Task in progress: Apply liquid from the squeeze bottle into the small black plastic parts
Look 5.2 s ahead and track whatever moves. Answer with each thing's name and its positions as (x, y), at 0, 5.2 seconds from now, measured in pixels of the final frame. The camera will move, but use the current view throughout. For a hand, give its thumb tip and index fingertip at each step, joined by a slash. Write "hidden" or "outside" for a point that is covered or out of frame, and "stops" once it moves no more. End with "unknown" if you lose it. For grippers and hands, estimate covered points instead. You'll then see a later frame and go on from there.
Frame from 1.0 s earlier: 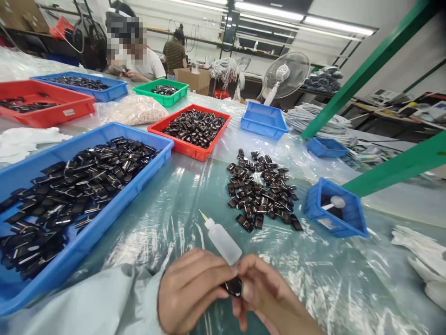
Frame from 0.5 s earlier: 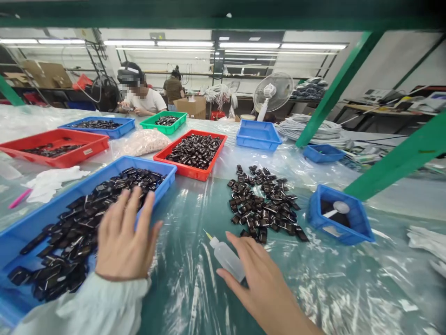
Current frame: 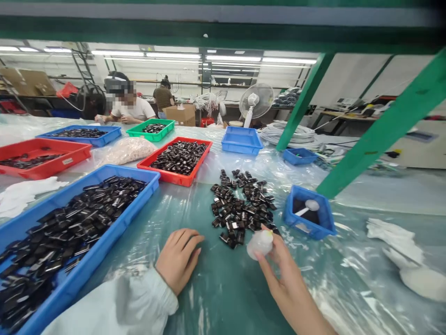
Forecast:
translucent squeeze bottle with yellow nozzle: (260, 244) (262, 273)
left hand: (200, 244)/(208, 238) (196, 272)/(207, 257)
right hand: (260, 250)/(258, 227) (261, 275)/(254, 258)

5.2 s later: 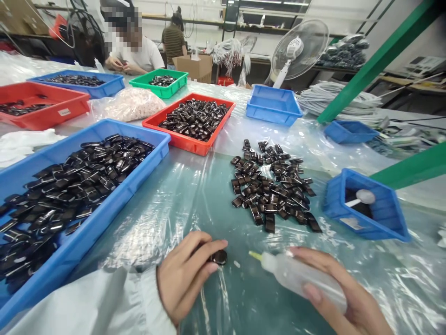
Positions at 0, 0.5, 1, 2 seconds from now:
translucent squeeze bottle with yellow nozzle: (304, 278) (312, 236) (317, 245) (317, 245)
small black plastic part: (219, 257) (212, 247) (214, 247) (225, 277)
left hand: (212, 260)/(226, 243) (208, 250)/(223, 236) (209, 250)/(222, 238) (222, 280)/(237, 259)
right hand: (298, 277)/(287, 253) (306, 244)/(324, 230) (290, 288)/(279, 284) (234, 275)/(236, 283)

